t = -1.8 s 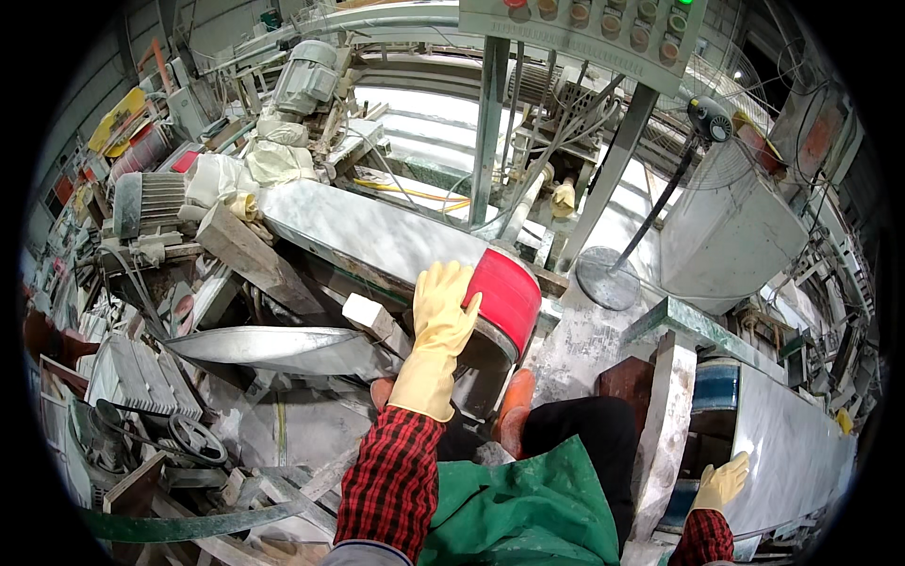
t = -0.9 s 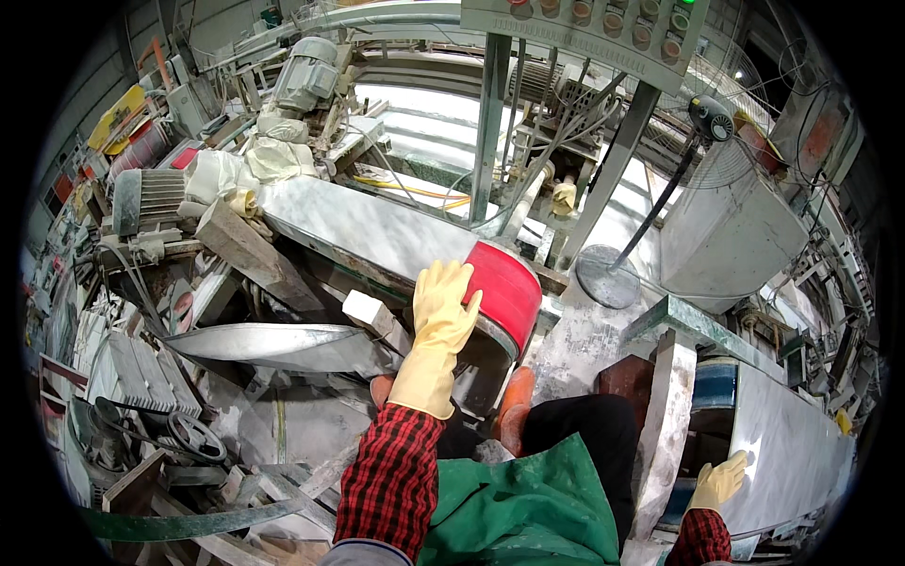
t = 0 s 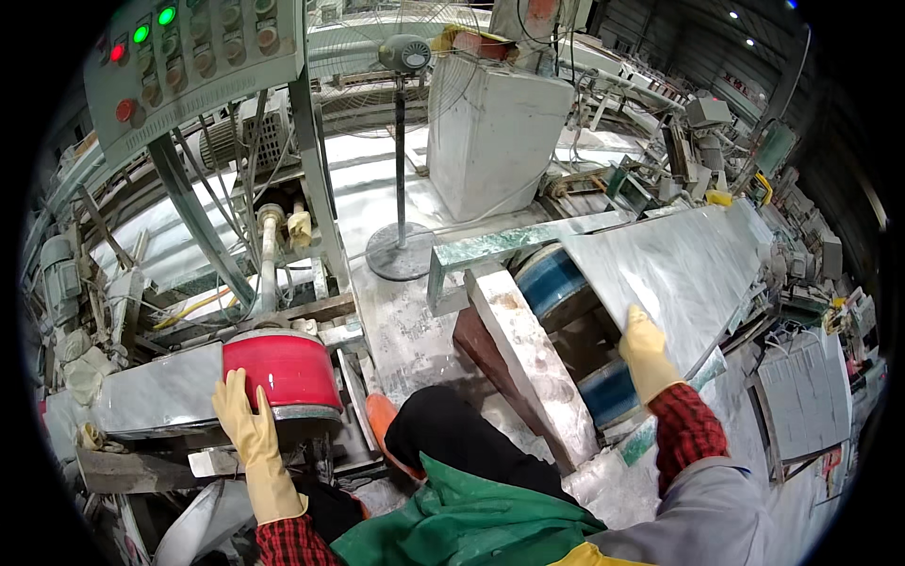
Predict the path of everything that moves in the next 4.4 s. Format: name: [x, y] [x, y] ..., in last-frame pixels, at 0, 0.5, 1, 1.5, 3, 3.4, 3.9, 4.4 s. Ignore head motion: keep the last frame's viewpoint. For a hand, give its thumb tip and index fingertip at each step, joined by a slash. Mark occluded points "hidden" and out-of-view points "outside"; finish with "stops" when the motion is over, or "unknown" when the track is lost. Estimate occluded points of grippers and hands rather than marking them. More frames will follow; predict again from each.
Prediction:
long grey-white marble slab: [625, 294] [653, 290] [647, 288] [643, 290] [566, 279] [335, 342] [291, 353] [280, 357]
left hand: [257, 391]/[240, 371] [276, 388]/[264, 364] [270, 389]/[257, 366] [267, 390]/[255, 368] [331, 353]/[319, 335] [318, 344]/[334, 332] [264, 379]/[268, 363] [248, 380]/[257, 361]
right hand: [628, 335]/[635, 308] [671, 310]/[682, 304] [665, 309]/[675, 302] [666, 310]/[664, 307] [603, 315]/[608, 309] [402, 338]/[382, 328] [401, 305]/[412, 290] [379, 313]/[383, 292]

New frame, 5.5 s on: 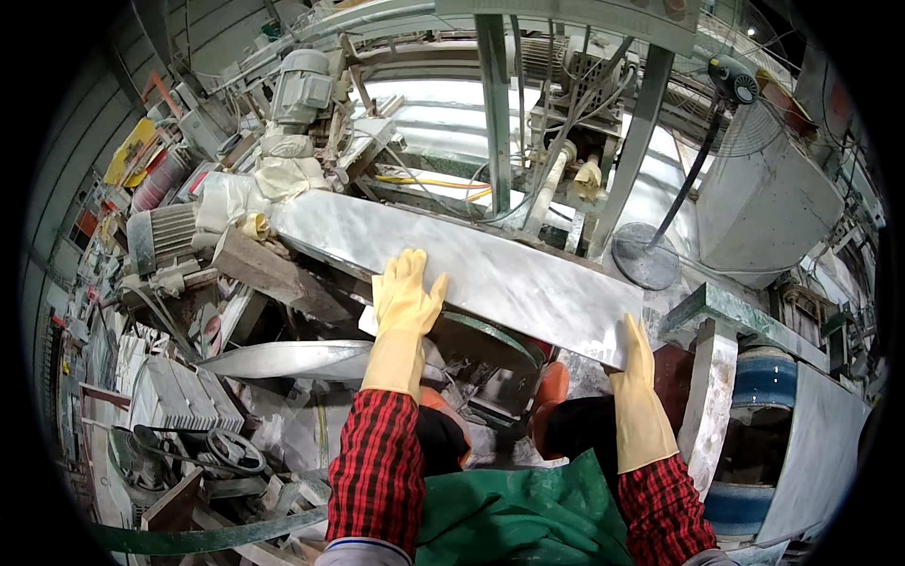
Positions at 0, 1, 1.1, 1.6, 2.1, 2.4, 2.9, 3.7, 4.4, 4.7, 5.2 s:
long grey-white marble slab: [523, 287] [511, 280] [506, 281] [503, 282] [502, 283] [493, 277] [483, 270] [470, 271] [462, 265] [456, 261] [448, 261]
left hand: [442, 279]/[424, 257] [431, 305]/[419, 282] stops
right hand: [628, 317]/[631, 307] [611, 320]/[615, 303] [607, 320]/[612, 303] [589, 321]/[608, 297] [605, 320]/[611, 306] [600, 320]/[597, 302] [600, 326]/[596, 319] [587, 327]/[579, 322] [586, 333]/[572, 329] stops

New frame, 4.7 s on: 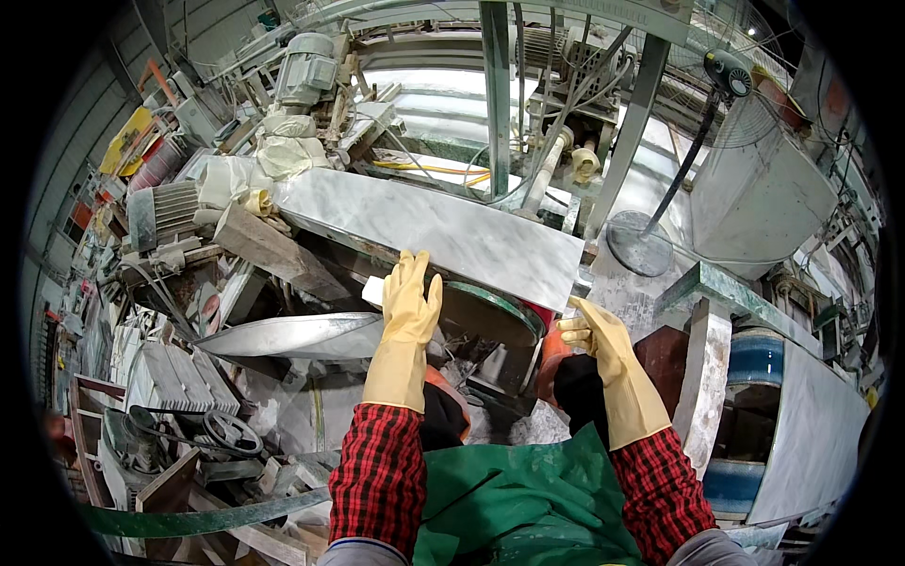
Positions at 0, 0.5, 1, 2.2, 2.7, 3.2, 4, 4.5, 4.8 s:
long grey-white marble slab: [460, 233] [451, 234] [439, 233] [420, 227] [416, 222] [408, 221] [399, 218] [392, 217] [391, 217]
left hand: [436, 280]/[423, 254] [437, 280]/[424, 253] [437, 280]/[423, 253] [453, 278]/[434, 249] [459, 278]/[440, 251] stops
right hand: [586, 302]/[571, 303] [587, 305]/[571, 300] [584, 303]/[570, 300] [578, 292]/[560, 288] [581, 291]/[565, 286] [585, 293]/[569, 287] stops

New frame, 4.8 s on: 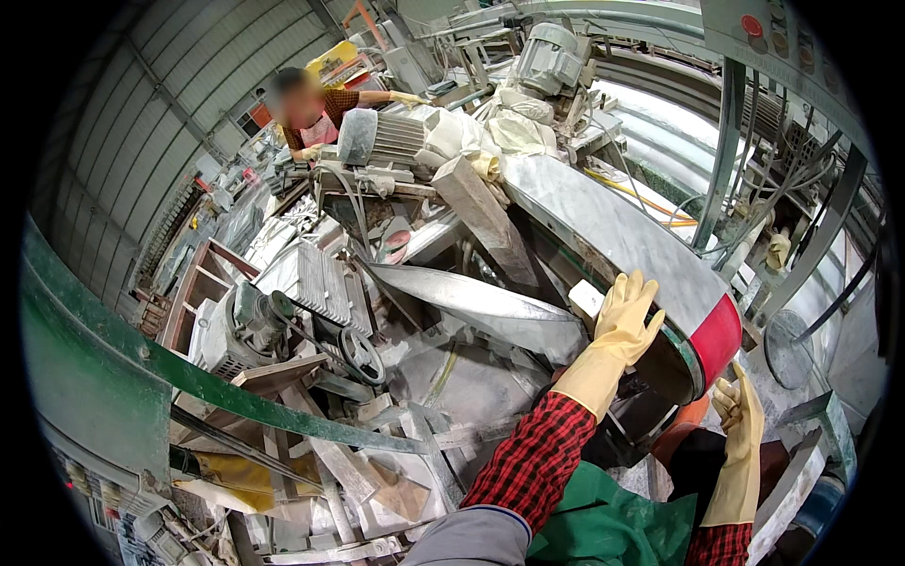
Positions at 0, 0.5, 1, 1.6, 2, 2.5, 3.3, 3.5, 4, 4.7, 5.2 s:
long grey-white marble slab: [618, 232] [609, 224] [600, 218] [605, 215] [603, 218] [597, 218] [597, 216] [594, 217] [594, 220] [576, 207] [576, 207]
left hand: [658, 314]/[651, 282] [679, 314]/[668, 278] [722, 350]/[714, 320] [710, 354]/[705, 317] [697, 336]/[695, 309] [657, 323]/[655, 298] [651, 324]/[650, 300] [648, 322]/[647, 298] [646, 326]/[651, 299] [635, 326]/[646, 297] [636, 324]/[652, 297]
right hand: [748, 376]/[737, 364] [815, 397]/[814, 379] [736, 350]/[731, 317] [720, 353]/[712, 323] [705, 351]/[689, 332] [700, 369]/[684, 352] [782, 443]/[790, 429] unknown

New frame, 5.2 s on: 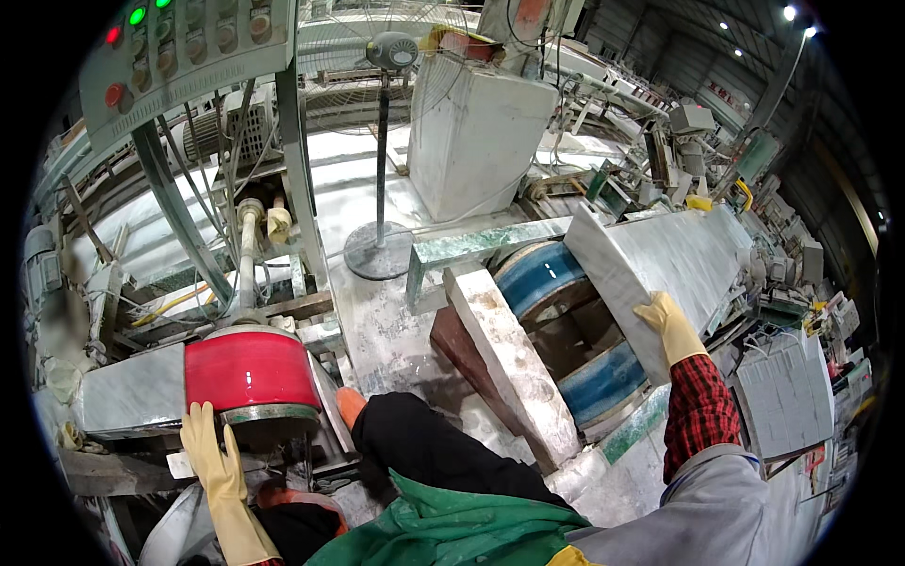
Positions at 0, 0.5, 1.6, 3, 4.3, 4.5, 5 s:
long grey-white marble slab: [619, 290] [613, 295] [234, 365] [257, 360] [252, 359] [250, 359] [243, 357]
left hand: [222, 433]/[205, 406] [229, 411]/[209, 389] [207, 386]/[217, 366] [215, 410]/[234, 406] [220, 404]/[192, 391] stops
right hand: [637, 309]/[646, 307] [633, 308]/[636, 303] [353, 295]/[357, 277] [370, 326]/[372, 302] [363, 310]/[352, 311] [361, 312]/[352, 312] [355, 315]/[357, 325]

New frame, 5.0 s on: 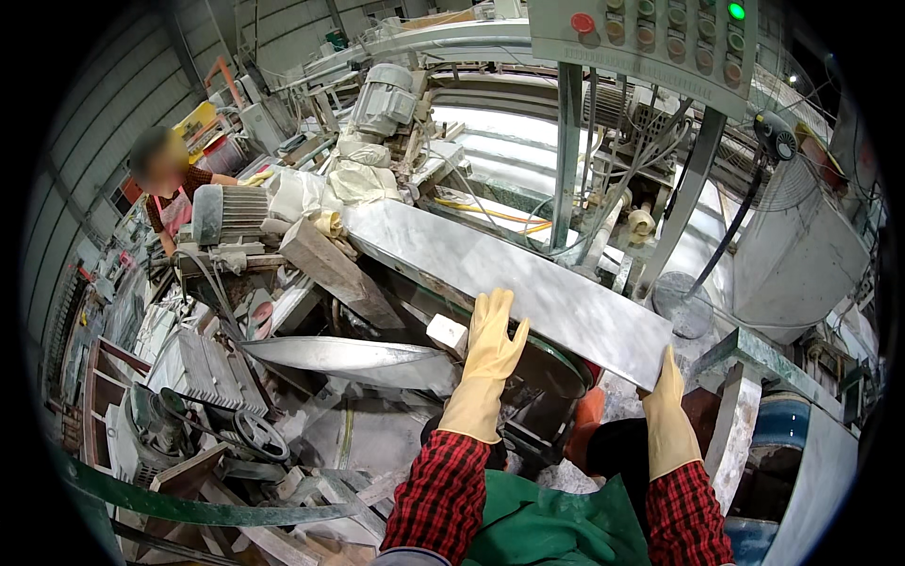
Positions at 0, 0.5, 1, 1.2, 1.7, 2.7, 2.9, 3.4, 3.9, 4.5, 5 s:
long grey-white marble slab: [568, 304] [564, 302] [558, 300] [556, 297] [550, 293] [534, 287] [531, 285] [525, 283] [518, 282] [513, 279] [506, 276]
right hand: [668, 345]/[657, 352] [660, 345]/[651, 345] [664, 349]/[653, 346] [660, 350]/[653, 353] [651, 353]/[644, 351] [644, 350]/[637, 346] [637, 352]/[630, 346] stops

